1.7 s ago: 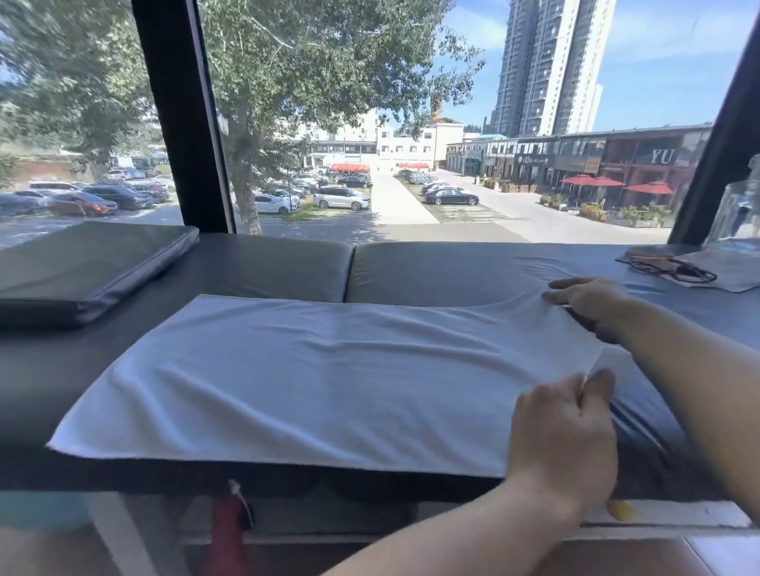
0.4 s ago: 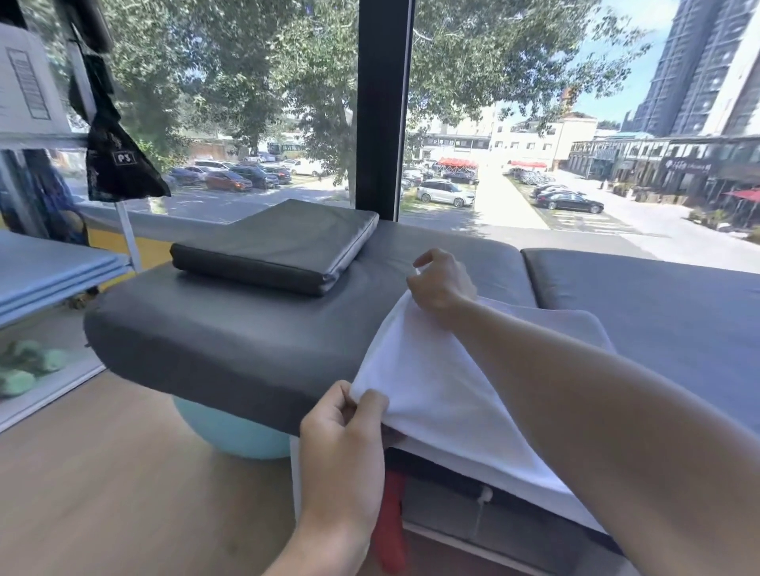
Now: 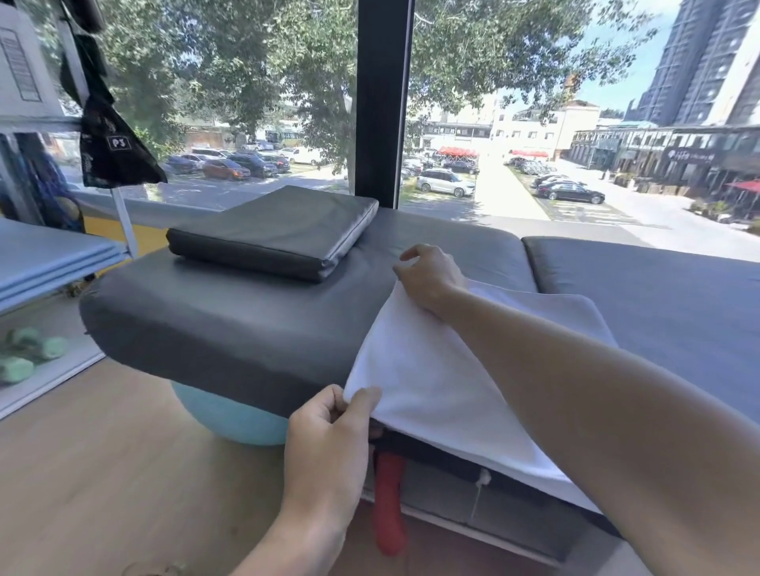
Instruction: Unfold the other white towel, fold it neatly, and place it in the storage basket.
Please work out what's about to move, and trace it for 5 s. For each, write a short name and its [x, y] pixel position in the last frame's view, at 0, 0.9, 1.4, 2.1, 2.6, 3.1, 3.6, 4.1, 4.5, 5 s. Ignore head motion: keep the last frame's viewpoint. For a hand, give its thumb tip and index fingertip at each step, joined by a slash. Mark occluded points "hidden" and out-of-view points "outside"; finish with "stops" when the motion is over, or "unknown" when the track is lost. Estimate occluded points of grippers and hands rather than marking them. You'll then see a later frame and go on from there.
white towel: [457, 380] [475, 380] [475, 364] [486, 367] [508, 362] [476, 363] [454, 378] [459, 372] [464, 367] [476, 367]
left hand: [378, 381]/[349, 426] [354, 368]/[329, 411] [630, 527]/[604, 415] [603, 488]/[614, 440] [595, 409]/[568, 467] [464, 374]/[450, 394] [429, 393]/[407, 398] [408, 360]/[370, 368] [471, 471]/[472, 366] [397, 420]/[432, 366]
right hand: [404, 266]/[400, 259] [428, 277]/[426, 261] [578, 300]/[588, 316] [586, 307]/[591, 298] [604, 256]/[601, 246] [470, 235]/[463, 227] [435, 270]/[435, 259] [433, 255]/[434, 255] [473, 291]/[477, 284] [506, 512]/[460, 392]

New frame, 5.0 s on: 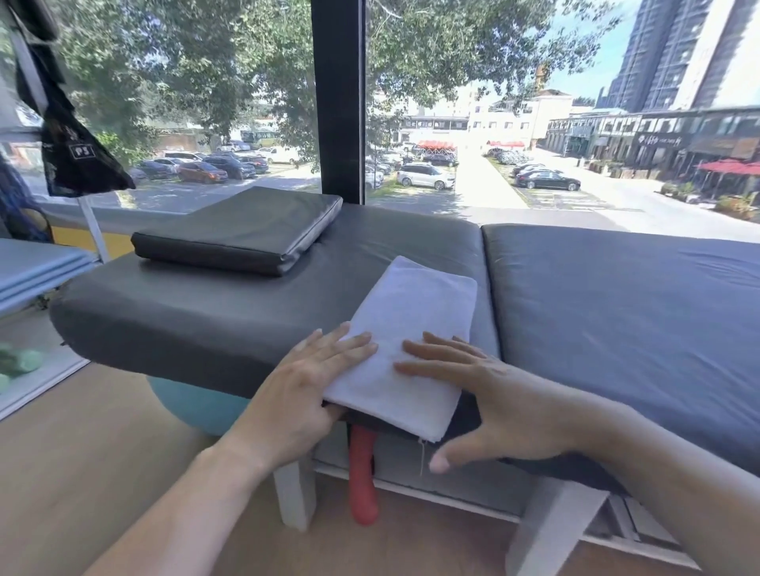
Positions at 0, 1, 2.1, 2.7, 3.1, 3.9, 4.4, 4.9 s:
white towel: [410, 338] [404, 310] [419, 265] [424, 347] [427, 349] [420, 352] [423, 337] [415, 332]
left hand: [345, 390]/[377, 342] [377, 296]/[382, 307] [396, 297]/[383, 238] [403, 356]/[412, 306] [393, 372]/[420, 303] [392, 417]/[419, 338] [377, 377]/[401, 343] [371, 301]/[371, 310]
right hand: [430, 454]/[395, 360] [429, 284]/[419, 297] [439, 279]/[443, 231] [458, 354]/[443, 316] [457, 316]/[443, 308] [456, 423]/[455, 359] [452, 349]/[469, 327] [439, 326]/[443, 317]

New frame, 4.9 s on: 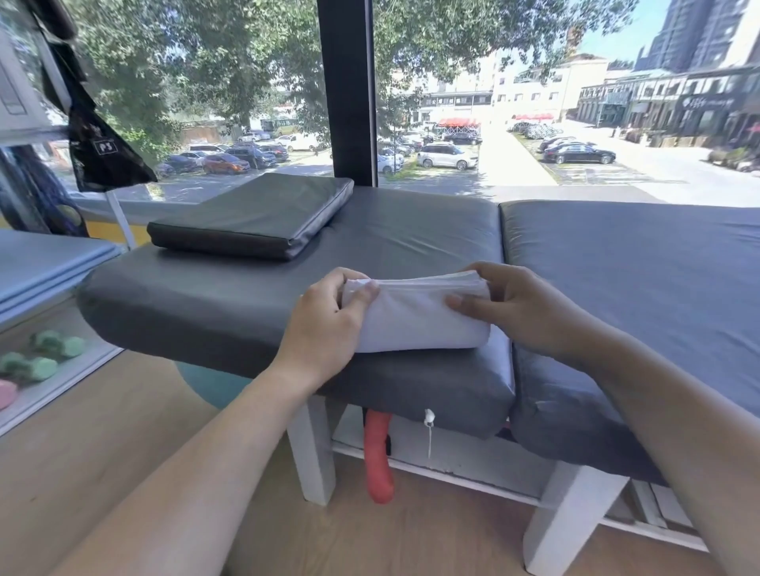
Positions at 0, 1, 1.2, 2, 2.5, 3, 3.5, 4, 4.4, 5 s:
white towel: [418, 314] [396, 314] [386, 294] [387, 340] [401, 318] [404, 342] [405, 314] [400, 310] [399, 317] [249, 384]
left hand: [372, 282]/[374, 292] [345, 296]/[329, 278] [346, 304]/[323, 274] [355, 353]/[386, 294] [346, 283]/[356, 273] [381, 345]/[367, 300] [394, 316]/[377, 291] [383, 298]/[347, 289] [359, 285]/[332, 277] [252, 399]/[264, 372]
right hand: [441, 307]/[448, 298] [442, 305]/[442, 282] [420, 304]/[414, 249] [454, 354]/[396, 319] [462, 256]/[448, 275] [437, 351]/[434, 317] [441, 321]/[416, 293] [428, 295]/[427, 293] [425, 285]/[435, 283] [289, 372]/[294, 327]

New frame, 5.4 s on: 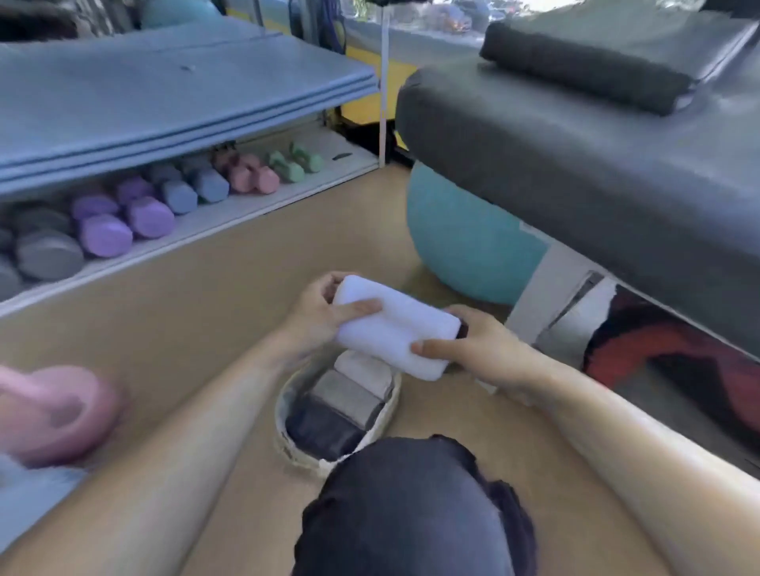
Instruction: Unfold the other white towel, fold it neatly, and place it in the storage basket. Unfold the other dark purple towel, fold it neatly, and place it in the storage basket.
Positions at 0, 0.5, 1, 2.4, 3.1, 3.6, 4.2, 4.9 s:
white towel: [395, 327] [326, 395] [323, 410] [318, 398] hidden hidden hidden hidden
dark purple towel: [514, 523] [514, 523] [514, 523] [494, 515] outside hidden hidden hidden
left hand: [381, 305]/[364, 287] [315, 381]/[310, 383] [310, 404]/[306, 377] [445, 432]/[441, 400] [613, 472]/[585, 456] outside outside outside
right hand: [408, 350]/[423, 330] [344, 411]/[358, 398] [331, 429]/[338, 421] [469, 504]/[488, 495] [600, 479]/[611, 470] outside outside outside

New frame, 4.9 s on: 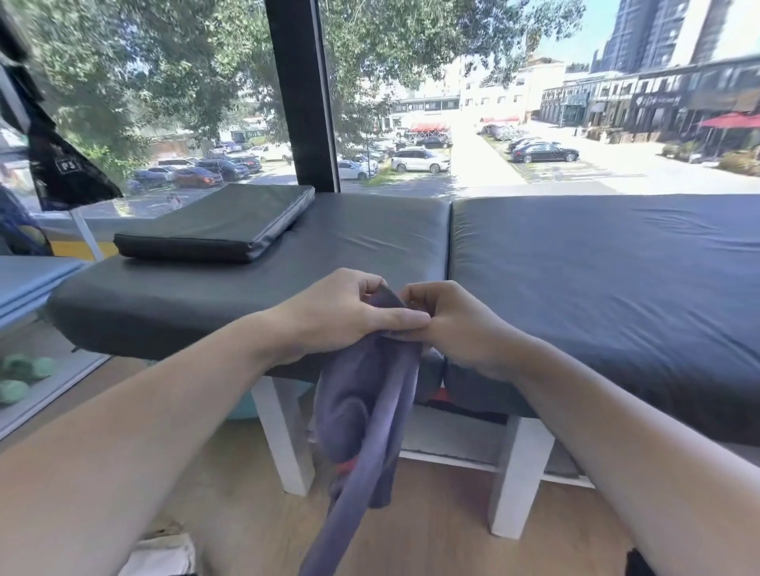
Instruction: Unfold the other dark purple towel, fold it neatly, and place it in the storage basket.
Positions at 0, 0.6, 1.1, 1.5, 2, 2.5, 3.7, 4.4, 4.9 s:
dark purple towel: [366, 410] [420, 401] [397, 343] [457, 361] [456, 343] [456, 334] [461, 325] [451, 330] [449, 315]
left hand: [429, 319]/[391, 325] [328, 272]/[284, 246] [276, 221]/[276, 226] [280, 273]/[264, 271] [287, 245]/[285, 256] [346, 250]/[325, 244] [367, 261]/[346, 253] [366, 264]/[344, 249] [356, 309]/[337, 290]
right hand: [382, 331]/[396, 331] [457, 332]/[468, 339] [485, 335]/[484, 344] [610, 292]/[612, 294] [615, 257]/[602, 245] [625, 249]/[607, 243] [629, 279]/[649, 288] [597, 247]/[594, 241] [578, 292]/[596, 276]

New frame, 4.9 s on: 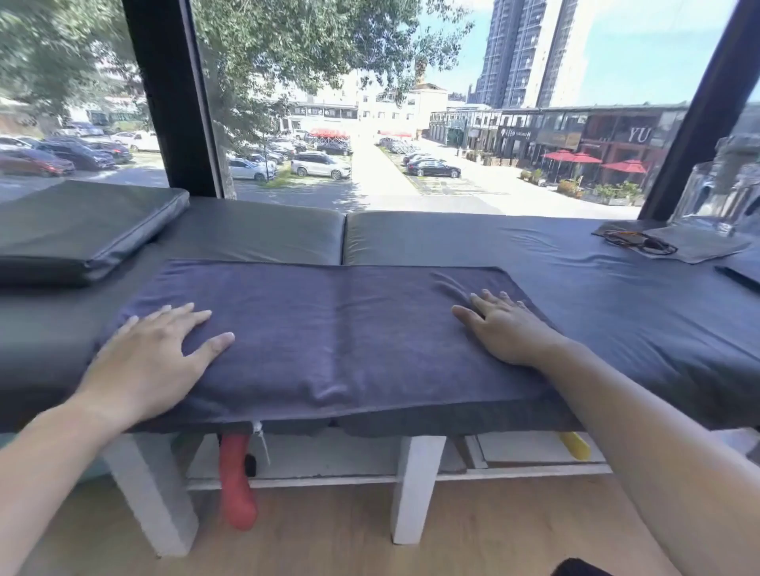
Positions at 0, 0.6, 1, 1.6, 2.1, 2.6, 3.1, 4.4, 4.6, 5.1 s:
dark purple towel: [338, 338] [333, 342] [337, 336] [342, 346] [337, 345] [238, 337] [264, 356] [220, 363] [220, 363] [218, 357]
left hand: [232, 340]/[210, 317] [107, 397]/[126, 348] [80, 400]/[121, 364] [43, 422]/[98, 357] [168, 360]/[186, 336] [290, 285]/[310, 308] [246, 334]/[232, 325] [84, 390]/[58, 411] [86, 388]/[63, 427] [12, 359]/outside
right hand: [456, 308]/[471, 292] [419, 415]/[417, 326] [491, 388]/[461, 346] [583, 341]/[569, 325] [495, 351]/[506, 335] [298, 362]/[261, 334] [317, 337]/[308, 311] [164, 263]/[178, 268] [162, 262]/[181, 269] [174, 252]/[224, 271]

